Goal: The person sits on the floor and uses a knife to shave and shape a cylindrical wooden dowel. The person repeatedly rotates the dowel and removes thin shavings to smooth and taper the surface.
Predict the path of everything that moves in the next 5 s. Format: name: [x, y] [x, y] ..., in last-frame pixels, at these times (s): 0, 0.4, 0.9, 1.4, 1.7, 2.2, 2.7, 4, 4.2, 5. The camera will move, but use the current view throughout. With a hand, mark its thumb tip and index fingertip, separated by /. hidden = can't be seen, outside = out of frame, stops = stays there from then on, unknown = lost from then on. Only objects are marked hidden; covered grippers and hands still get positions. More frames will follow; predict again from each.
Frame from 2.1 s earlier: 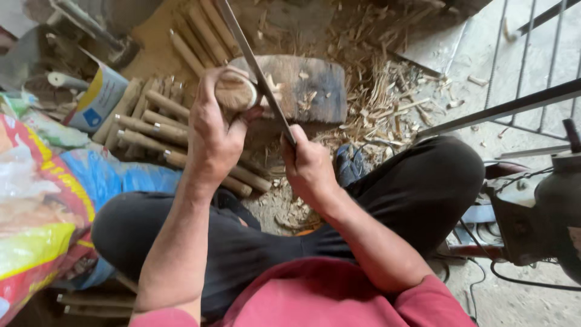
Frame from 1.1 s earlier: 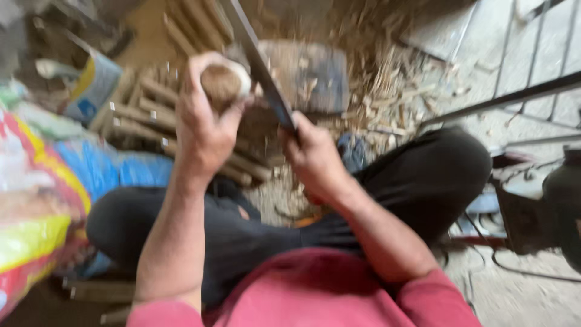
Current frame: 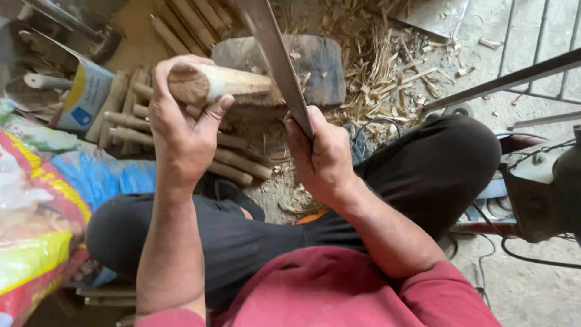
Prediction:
wooden dowel with metal ferrule: [227, 84] [237, 56] [222, 61] [233, 66] [243, 66] [241, 71] [240, 56] [253, 67] [249, 43] [247, 66]
long knife with red handle: [284, 73] [287, 58] [319, 65] [277, 65] [256, 62] [260, 58] [283, 54] [275, 63] [296, 50] [277, 68]
left hand: [233, 85]/[197, 56] [243, 80]/[210, 51] [206, 67]/[166, 19] [242, 80]/[209, 40] [255, 84]/[227, 46] [256, 83]/[233, 44] [268, 77]/[230, 29] [272, 78]/[236, 40] [264, 74]/[234, 35] [265, 82]/[231, 52]
right hand: [295, 121]/[294, 117] [298, 120]/[299, 115] [318, 108]/[314, 113] [299, 126]/[297, 122] [278, 120]/[279, 111] [286, 123]/[286, 122] [287, 115]/[281, 115] [287, 106]/[291, 101] [300, 105]/[297, 104] [284, 106]/[289, 107]

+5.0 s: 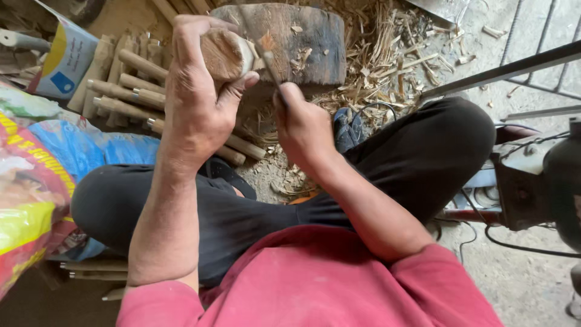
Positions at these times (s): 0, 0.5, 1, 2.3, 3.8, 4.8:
wooden dowel with metal ferrule: [236, 56] [231, 61] [246, 84] [211, 43] [233, 69] [230, 55]
long knife with red handle: [267, 59] [286, 62] [276, 66] [285, 66] [252, 62] [273, 64]
left hand: [255, 73]/[219, 42] [251, 80]/[216, 44] [235, 98]/[229, 52] [217, 53]/[189, 16] [245, 78]/[227, 41] [248, 74]/[222, 38]
right hand: [274, 97]/[280, 98] [287, 104]/[286, 105] [285, 114]/[285, 121] [291, 125]/[286, 127] [270, 113]/[275, 113] [266, 113]/[264, 120]

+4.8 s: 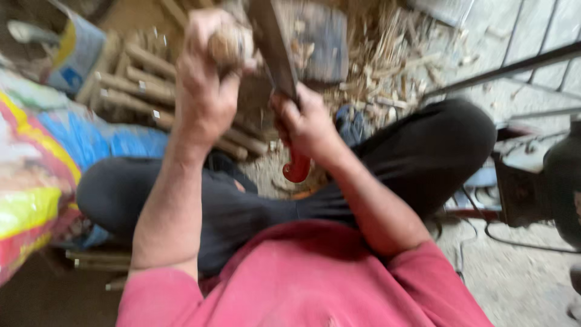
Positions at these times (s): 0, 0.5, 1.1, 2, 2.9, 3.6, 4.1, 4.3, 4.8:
wooden dowel with metal ferrule: [239, 48] [233, 58] [236, 54] [232, 53] [224, 67] [230, 47] [234, 50] [241, 58] [241, 56]
long knife with red handle: [279, 59] [270, 67] [276, 67] [327, 58] [269, 69] [339, 49] [308, 46] [268, 62] [268, 58]
left hand: [255, 67]/[231, 31] [249, 67]/[223, 35] [257, 83]/[231, 52] [252, 62]/[225, 37] [234, 56]/[221, 31] [243, 72]/[223, 52] [252, 57]/[227, 32] [257, 69]/[231, 44] [257, 66]/[234, 40]
right hand: [271, 107]/[269, 113] [272, 108]/[268, 109] [273, 112]/[270, 119] [302, 108]/[295, 109] [279, 104]/[274, 111] [308, 98]/[303, 99] [303, 97]/[301, 100] [276, 100]/[279, 104] [278, 93]/[282, 98]

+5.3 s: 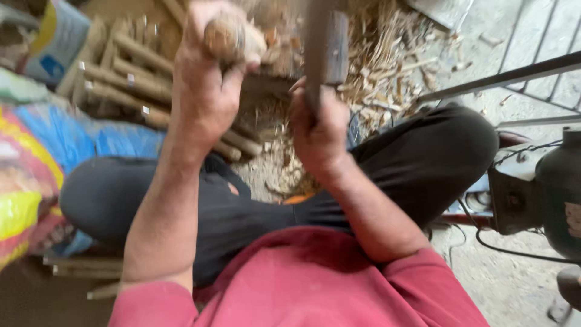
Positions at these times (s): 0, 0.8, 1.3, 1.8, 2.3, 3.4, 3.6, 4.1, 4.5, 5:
wooden dowel with metal ferrule: [243, 42] [243, 55] [243, 45] [251, 36] [244, 36] [236, 49] [236, 51] [223, 57] [213, 15] [216, 34]
long knife with red handle: [315, 53] [284, 73] [278, 61] [286, 56] [282, 56] [301, 57] [296, 51] [300, 55] [298, 64] [298, 66]
left hand: [263, 56]/[236, 19] [253, 59]/[247, 39] [256, 55]/[233, 27] [262, 51]/[244, 24] [256, 53]/[234, 27] [232, 68]/[209, 31] [244, 68]/[221, 33] [234, 76]/[223, 37] [243, 48]/[219, 1] [240, 54]/[213, 0]
right hand: [309, 91]/[296, 94] [277, 98]/[274, 101] [282, 92]/[283, 98] [289, 95]/[291, 98] [284, 97]/[287, 101] [299, 99]/[298, 106] [295, 100]/[291, 103] [296, 100]/[289, 110] [291, 106]/[288, 116] [294, 106]/[290, 116]

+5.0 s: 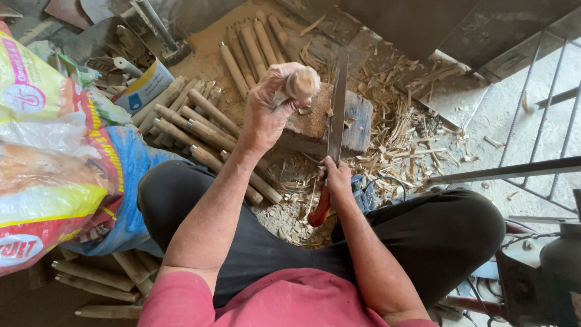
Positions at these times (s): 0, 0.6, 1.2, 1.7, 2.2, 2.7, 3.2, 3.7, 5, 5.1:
wooden dowel with metal ferrule: [301, 87] [302, 92] [298, 108] [291, 127] [279, 114] [248, 72] [261, 85] [277, 92] [316, 93] [309, 96]
long knife with red handle: [337, 125] [338, 124] [337, 120] [338, 125] [371, 127] [320, 119] [369, 124] [342, 126] [339, 129] [344, 127]
left hand: [312, 102]/[306, 69] [312, 102]/[314, 81] [303, 98]/[302, 68] [275, 77]/[303, 76] [252, 62]/[280, 57] [236, 61]/[202, 35] [210, 57]/[225, 37] [226, 50]/[244, 28] [294, 78]/[304, 67] [278, 71]/[289, 62]
right hand: [328, 155]/[323, 163] [327, 155]/[324, 159] [326, 154]/[322, 158] [324, 155]/[324, 158] [351, 150]/[350, 153] [329, 161]/[326, 165] [351, 153]/[349, 156] [336, 160]/[333, 162] [334, 161]/[328, 162] [338, 158]/[332, 159]

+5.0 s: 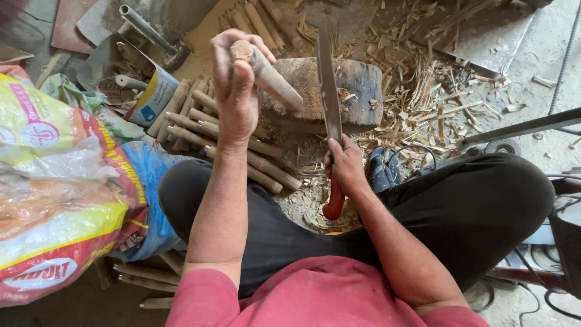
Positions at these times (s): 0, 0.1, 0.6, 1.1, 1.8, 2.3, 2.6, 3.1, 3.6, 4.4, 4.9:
wooden dowel with metal ferrule: [268, 78] [262, 82] [259, 92] [268, 87] [294, 105] [297, 99] [295, 96] [296, 101] [292, 104] [289, 107] [290, 96]
long knife with red handle: [330, 104] [333, 102] [331, 93] [333, 86] [323, 92] [303, 85] [302, 90] [296, 94] [302, 92] [303, 95] [308, 91]
left hand: [234, 68]/[250, 52] [216, 65]/[234, 50] [197, 78]/[222, 65] [242, 94]/[240, 62] [300, 123]/[285, 89] [301, 118]/[286, 86] [304, 119]/[286, 87] [303, 117]/[286, 87] [302, 111]/[283, 81] [297, 112]/[278, 85] [299, 115]/[280, 86]
right hand: [330, 140]/[325, 142] [332, 137]/[327, 138] [327, 134]/[322, 137] [328, 134]/[324, 134] [324, 150]/[319, 137] [317, 138]/[316, 126] [319, 139]/[319, 130] [318, 142]/[317, 128] [319, 137]/[318, 125] [318, 137]/[319, 128] [321, 143]/[319, 132]

